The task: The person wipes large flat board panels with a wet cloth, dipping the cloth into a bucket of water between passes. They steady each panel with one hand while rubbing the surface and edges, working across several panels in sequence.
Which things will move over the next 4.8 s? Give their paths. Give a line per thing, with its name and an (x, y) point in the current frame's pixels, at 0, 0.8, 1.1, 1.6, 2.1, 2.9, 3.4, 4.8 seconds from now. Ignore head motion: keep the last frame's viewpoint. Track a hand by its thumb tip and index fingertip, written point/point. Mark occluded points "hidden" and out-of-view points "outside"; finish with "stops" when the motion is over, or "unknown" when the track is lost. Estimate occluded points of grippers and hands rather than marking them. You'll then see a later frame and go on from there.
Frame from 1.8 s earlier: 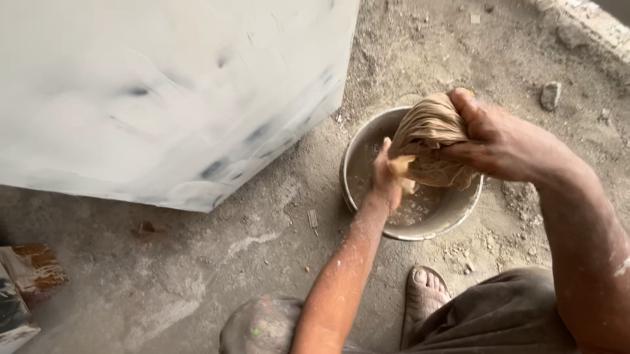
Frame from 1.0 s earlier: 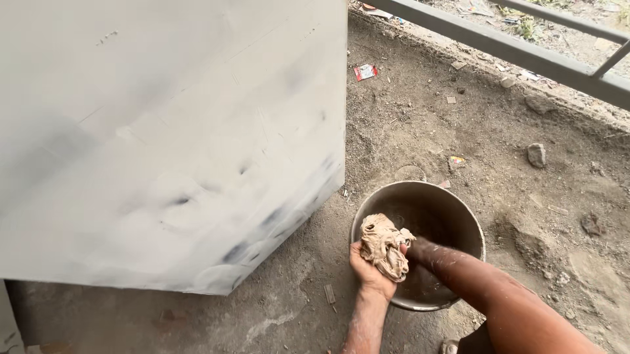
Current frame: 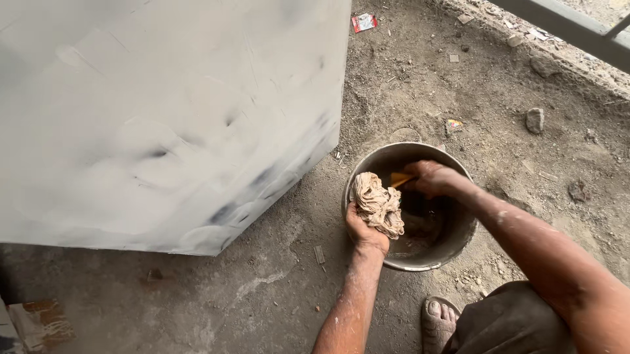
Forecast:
beige wet cloth: (378, 205) (384, 195) (377, 193) (378, 200) (396, 170) hidden hidden hidden
black sandpaper with orange backing: (402, 180) (422, 170) (409, 172) (399, 133) (391, 88) outside (459, 102) outside
left hand: (354, 199)/(371, 189) (391, 189)/(385, 175) (384, 184)/(379, 173) (359, 197)/(366, 175) (380, 178)/(401, 160) unknown
right hand: (401, 188)/(398, 180) (454, 159)/(428, 147) (418, 180)/(410, 169) (404, 151)/(408, 138) (406, 189)/(405, 155) outside (449, 118)/(456, 91) outside

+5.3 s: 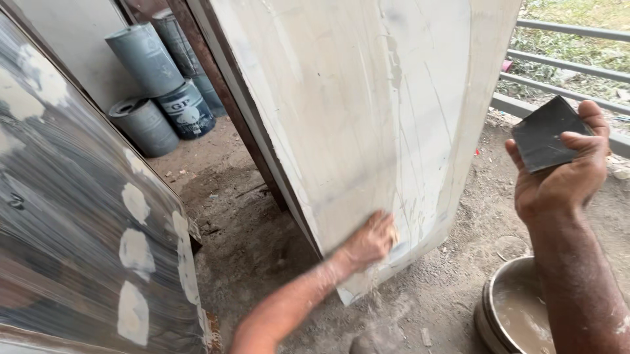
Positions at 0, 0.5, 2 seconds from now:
black sandpaper with orange backing: (549, 134) (533, 128) hidden
left hand: (380, 219)/(385, 216) (481, 67)/(494, 32) (285, 30)/(290, 6)
right hand: (563, 134)/(587, 95) (541, 135)/(569, 101) (391, 20)/outside

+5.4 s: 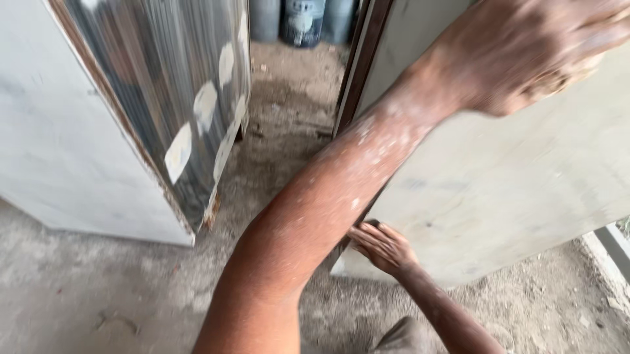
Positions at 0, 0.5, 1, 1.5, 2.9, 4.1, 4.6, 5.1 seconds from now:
beige wet cloth: hidden (496, 168) (507, 141) hidden (395, 116) (599, 142) (530, 56) (456, 194)
black sandpaper with orange backing: (374, 227) outside outside (629, 163) hidden hidden outside (538, 39)
right hand: (363, 229)/(357, 207) outside outside (565, 158)/(616, 161) outside outside outside (478, 69)/(545, 4)

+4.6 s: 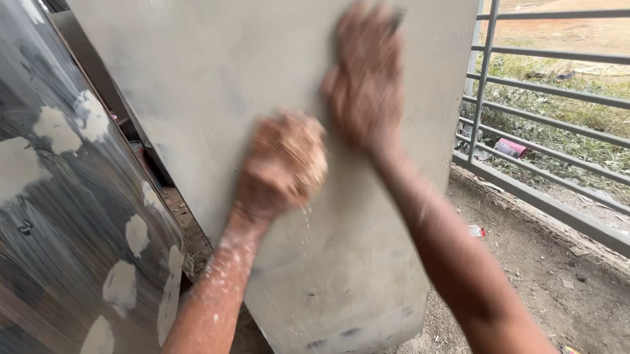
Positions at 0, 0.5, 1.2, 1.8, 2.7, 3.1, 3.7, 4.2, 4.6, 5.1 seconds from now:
beige wet cloth: (300, 155) (339, 260) (253, 173) (325, 121) (336, 240) (337, 290) (331, 311) (297, 286) (264, 200) (251, 153)
black sandpaper with orange backing: (390, 24) (310, 136) (410, 35) (410, 106) (411, 176) (370, 150) (389, 117) (409, 83) (428, 49) (388, 92)
left hand: (307, 159)/(308, 142) (350, 255)/(354, 233) (271, 175)/(267, 152) (335, 136)/(334, 98) (337, 248)/(341, 226) (337, 305)/(343, 282) (330, 324)/(336, 306) (305, 292)/(307, 269) (285, 208)/(268, 175) (269, 166)/(251, 128)
right hand: (352, 100)/(366, 56) (290, 168)/(298, 118) (350, 113)/(373, 75) (417, 200)/(447, 190) (376, 205)/(404, 180) (326, 201)/(346, 169) (345, 224)/(356, 189) (365, 147)/(385, 119) (365, 100)/(391, 63) (354, 139)/(376, 107)

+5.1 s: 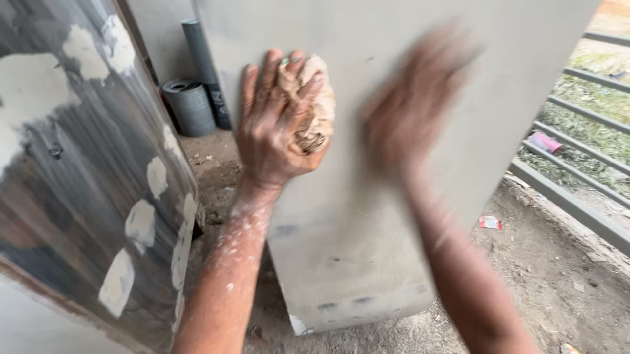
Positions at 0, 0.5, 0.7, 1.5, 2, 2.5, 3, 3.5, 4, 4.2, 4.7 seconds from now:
beige wet cloth: (310, 104) (294, 108) (288, 108) (302, 182) (333, 309) (328, 310) (359, 194) (334, 211) (339, 315) (333, 327) (329, 214)
black sandpaper with orange backing: (465, 59) hidden hidden hidden (344, 169) hidden hidden hidden hidden hidden hidden
left hand: (325, 123)/(318, 76) (310, 125)/(302, 80) (301, 125)/(292, 79) (313, 196)/(310, 163) (332, 323)/(341, 303) (333, 318)/(342, 304) (374, 203)/(366, 176) (341, 222)/(337, 203) (334, 326)/(340, 311) (332, 321)/(335, 311) (334, 220)/(335, 202)
right hand: (413, 107)/(445, 74) (368, 193)/(399, 163) (443, 184)/(487, 181) (429, 202)/(468, 190) (321, 213)/(334, 192) (372, 225)/(384, 209) (466, 235)/(489, 241) (442, 222)/(476, 218) (379, 213)/(417, 198) (307, 265)/(317, 236) (456, 232)/(488, 227)

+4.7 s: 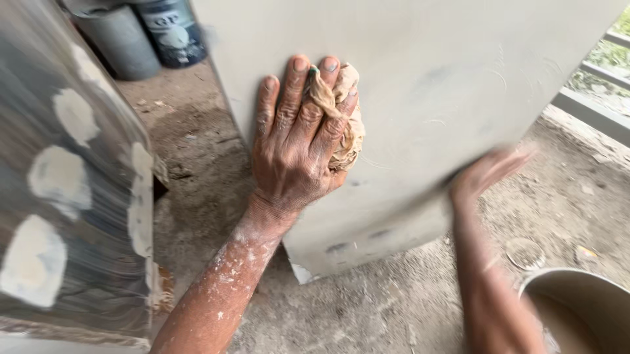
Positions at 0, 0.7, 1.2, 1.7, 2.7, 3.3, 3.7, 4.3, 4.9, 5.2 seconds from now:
beige wet cloth: (341, 118) (388, 166) (374, 186) (353, 233) hidden (313, 283) (241, 223) (232, 218) (321, 207) (329, 221)
left hand: (346, 129)/(352, 94) (392, 174)/(401, 148) (381, 191)/(387, 166) (360, 240)/(363, 216) unknown
right hand: (487, 138)/(524, 128) (436, 183)/(468, 172) (435, 194)/(470, 182) (439, 184)/(474, 173) (304, 256)/(321, 224) (329, 223)/(341, 191) (294, 268)/(290, 235) (312, 199)/(310, 153) (342, 199)/(362, 177) (459, 184)/(482, 181)

